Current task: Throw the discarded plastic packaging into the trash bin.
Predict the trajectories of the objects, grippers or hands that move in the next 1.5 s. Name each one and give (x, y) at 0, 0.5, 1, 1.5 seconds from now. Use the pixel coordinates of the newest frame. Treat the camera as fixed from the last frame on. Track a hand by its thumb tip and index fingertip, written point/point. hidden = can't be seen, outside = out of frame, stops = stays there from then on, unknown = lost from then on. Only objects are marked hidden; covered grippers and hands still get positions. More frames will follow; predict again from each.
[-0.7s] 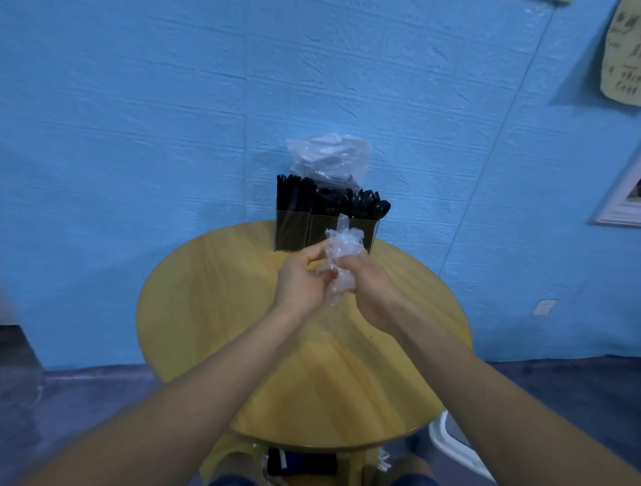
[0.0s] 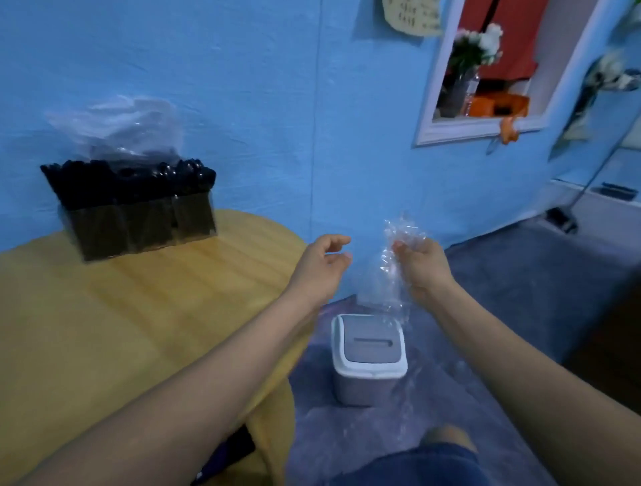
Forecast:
crumpled clear plastic packaging: (393, 269) (428, 301) (395, 317) (361, 345)
gray swing lid of trash bin: (372, 340) (372, 340) (372, 340) (363, 321)
left hand: (345, 253)/(348, 239) (368, 340)/(369, 331) (350, 349)/(357, 340) (340, 348)/(352, 337)
right hand: (393, 244)/(388, 245) (427, 292)/(426, 291) (394, 314)/(400, 309) (377, 345)/(370, 336)

